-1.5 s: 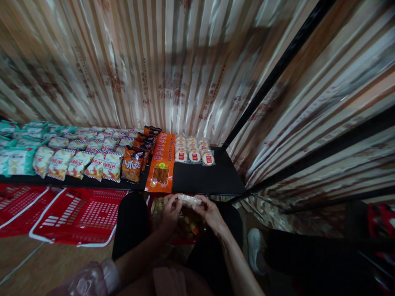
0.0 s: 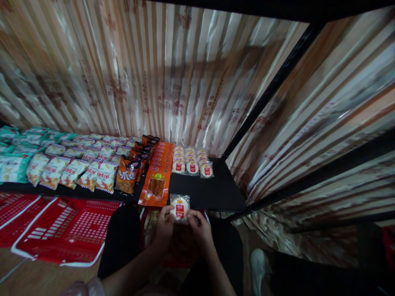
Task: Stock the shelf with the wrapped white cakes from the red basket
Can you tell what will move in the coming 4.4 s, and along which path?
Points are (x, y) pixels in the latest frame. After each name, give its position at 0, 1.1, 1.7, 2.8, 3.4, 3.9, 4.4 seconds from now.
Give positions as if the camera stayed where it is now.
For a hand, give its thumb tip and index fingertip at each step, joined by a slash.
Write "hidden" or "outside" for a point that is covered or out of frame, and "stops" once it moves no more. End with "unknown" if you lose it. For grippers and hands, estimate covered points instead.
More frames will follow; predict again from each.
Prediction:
wrapped white cake with red label: (180, 209) (181, 191) (180, 179) (180, 170) stops
left hand: (174, 216)/(174, 210) (176, 198)/(176, 192) (181, 195)/(182, 184) (180, 188)/(182, 177) (181, 185)/(184, 179) (183, 185)/(183, 178) (185, 194)/(188, 188)
right hand: (189, 215)/(187, 215) (186, 192)/(185, 191) (186, 180)/(185, 179) (185, 172)/(184, 171) (185, 177)/(186, 171) (187, 178)/(186, 172) (190, 188)/(186, 183)

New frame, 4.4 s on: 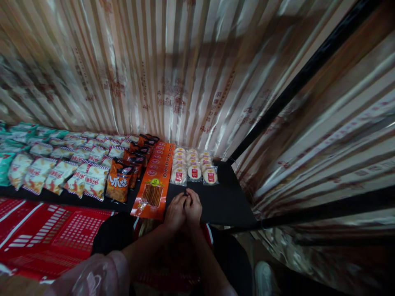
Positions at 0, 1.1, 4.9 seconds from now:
left hand: (184, 206)/(188, 199) (165, 255)/(171, 255) (161, 240)/(169, 231)
right hand: (190, 198)/(186, 191) (170, 254)/(165, 252) (170, 234)/(168, 232)

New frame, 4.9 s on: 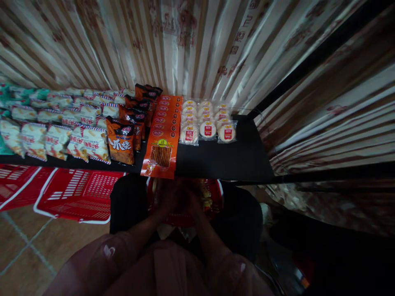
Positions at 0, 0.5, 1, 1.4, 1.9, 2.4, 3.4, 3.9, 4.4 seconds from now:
wrapped white cake with red label: hidden (181, 197) (183, 202) (189, 202) (196, 193) (202, 178) (213, 158) (214, 146) (213, 138)
left hand: (175, 193)/(182, 185) (171, 194)/(177, 190) (177, 193)/(181, 193) (185, 194)/(190, 185) (194, 186)/(194, 182) (198, 175)/(200, 173) (202, 161)/(202, 153) (206, 159)/(208, 150) (208, 154)/(210, 144)
right hand: (183, 188)/(181, 186) (184, 192)/(182, 191) (187, 205)/(183, 200) (193, 211)/(187, 202) (199, 204)/(191, 193) (211, 186)/(211, 178) (221, 161)/(219, 159) (223, 149)/(220, 148) (221, 141)/(219, 140)

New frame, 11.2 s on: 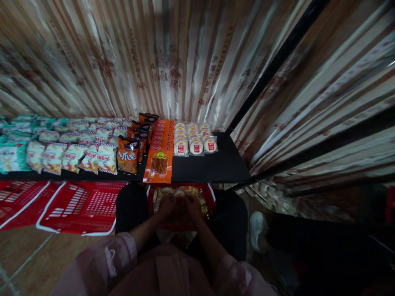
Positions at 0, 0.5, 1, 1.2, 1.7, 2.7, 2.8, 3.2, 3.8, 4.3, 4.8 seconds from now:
wrapped white cake with red label: (180, 197) (187, 198) (194, 193) (195, 189) (201, 178) (214, 165) (215, 163) (217, 158) (215, 151) stops
left hand: (175, 199)/(177, 198) (180, 198)/(184, 199) (186, 192)/(190, 191) (186, 188)/(190, 187) (191, 177)/(194, 175) (205, 170)/(206, 162) (207, 169)/(207, 161) (212, 164)/(212, 158) (211, 159)/(211, 152) stops

